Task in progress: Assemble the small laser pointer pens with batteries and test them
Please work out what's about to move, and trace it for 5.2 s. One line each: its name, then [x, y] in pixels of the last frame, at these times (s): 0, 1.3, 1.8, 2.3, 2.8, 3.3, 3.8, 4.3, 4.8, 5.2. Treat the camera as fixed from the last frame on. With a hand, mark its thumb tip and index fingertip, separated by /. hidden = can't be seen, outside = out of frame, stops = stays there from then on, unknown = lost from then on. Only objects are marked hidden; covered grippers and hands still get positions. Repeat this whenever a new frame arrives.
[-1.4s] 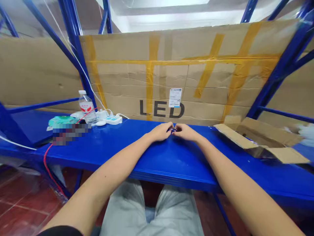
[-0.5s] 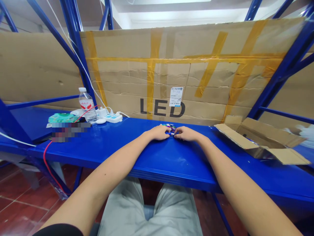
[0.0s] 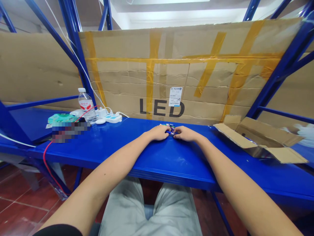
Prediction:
blue laser pointer barrel: [168, 132] hidden hidden hidden hidden hidden hidden hidden [157, 138] hidden
left hand: [169, 134]/[170, 133] [173, 130]/[172, 131] [165, 132]/[166, 136] [164, 130]/[165, 130] [166, 134]/[167, 135] [166, 130]/[167, 131] [160, 132]/[160, 129] [159, 133]/[158, 130] [160, 134]/[159, 134] [165, 131]/[167, 133]
right hand: [175, 137]/[174, 136] [171, 131]/[174, 132] [174, 136]/[174, 136] [175, 134]/[175, 134] [172, 132]/[171, 133] [173, 130]/[173, 131] [174, 131]/[175, 132] [174, 131]/[174, 133] [174, 132]/[175, 133] [174, 128]/[174, 129]

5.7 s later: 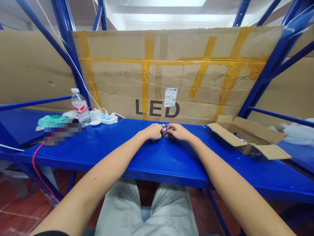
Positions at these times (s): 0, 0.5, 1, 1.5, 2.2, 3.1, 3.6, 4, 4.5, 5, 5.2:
left hand: [157, 135]/[163, 138] [157, 135]/[164, 139] [160, 123]/[164, 123] [167, 124]/[167, 124] [166, 121]/[166, 123] [165, 126]/[169, 125] [155, 129]/[157, 128] [154, 133]/[155, 133] stops
right hand: [167, 131]/[168, 132] [167, 133]/[167, 133] [169, 123]/[171, 123] [167, 123]/[170, 122] [168, 126]/[163, 121] [170, 124]/[170, 121] [171, 137]/[171, 135] [173, 139]/[172, 137] stops

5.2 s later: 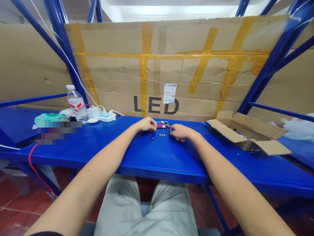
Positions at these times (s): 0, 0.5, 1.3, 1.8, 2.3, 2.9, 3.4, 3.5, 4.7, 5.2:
left hand: [156, 130]/[156, 129] [151, 127]/[152, 127] [154, 129]/[153, 129] [156, 131]/[156, 131] [156, 133]/[156, 133] [157, 133]/[157, 134] [158, 136]/[156, 133] [157, 136]/[156, 133] [155, 132]/[156, 133] [154, 133]/[154, 133]
right hand: [171, 135]/[171, 135] [170, 136]/[172, 135] [170, 137]/[168, 134] [171, 133]/[170, 133] [170, 134]/[169, 134] [170, 135]/[170, 134] [170, 133]/[169, 134] [170, 134]/[170, 134] [158, 136]/[156, 138] [158, 140]/[158, 141]

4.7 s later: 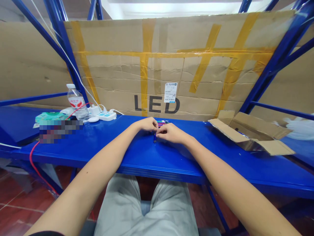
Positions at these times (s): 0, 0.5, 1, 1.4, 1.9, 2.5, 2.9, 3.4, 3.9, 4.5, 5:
left hand: [155, 131]/[157, 132] [155, 132]/[154, 132] [154, 132]/[154, 132] [155, 132]/[154, 133] [154, 132]/[154, 132] [154, 132]/[154, 133] [156, 132]/[156, 133] [159, 134]/[157, 133] [158, 135]/[156, 134] [155, 132]/[156, 133] [157, 124]/[157, 125]
right hand: [158, 136]/[156, 137] [158, 140]/[158, 140] [158, 136]/[161, 140] [157, 138]/[161, 141] [159, 137]/[158, 137] [156, 139]/[157, 139] [172, 123]/[171, 125] stops

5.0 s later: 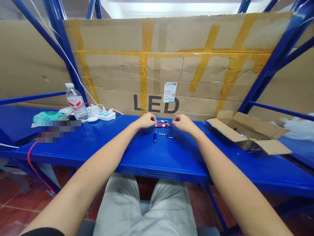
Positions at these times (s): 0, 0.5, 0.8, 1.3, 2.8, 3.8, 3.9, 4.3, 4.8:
left hand: [156, 124]/[156, 125] [162, 128]/[160, 129] [163, 122]/[162, 122] [165, 123]/[165, 122] [160, 130]/[160, 130] [162, 130]/[160, 131] [161, 130]/[159, 130] [162, 130]/[159, 130] [164, 131]/[161, 130]
right hand: [174, 123]/[172, 125] [170, 128]/[167, 127] [166, 123]/[166, 125] [166, 123]/[165, 128] [170, 126]/[169, 130] [166, 129]/[167, 132] [166, 130]/[167, 132] [166, 130]/[167, 130] [168, 130]/[169, 132]

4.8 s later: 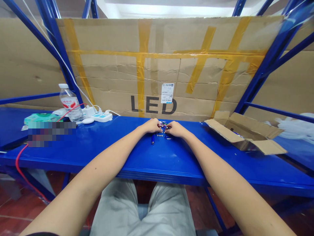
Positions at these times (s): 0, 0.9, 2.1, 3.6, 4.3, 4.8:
red laser pointer barrel: [160, 126] [158, 128] [144, 132] [150, 139] stops
left hand: [162, 132]/[159, 131] [159, 134]/[158, 133] [145, 132]/[145, 131] [151, 138]/[150, 135] [166, 128]/[165, 127] [166, 126]/[166, 122]
right hand: [166, 131]/[167, 133] [163, 133]/[164, 135] [166, 128]/[167, 129] [166, 130]/[167, 131] [170, 129]/[166, 121] [167, 129]/[168, 124]

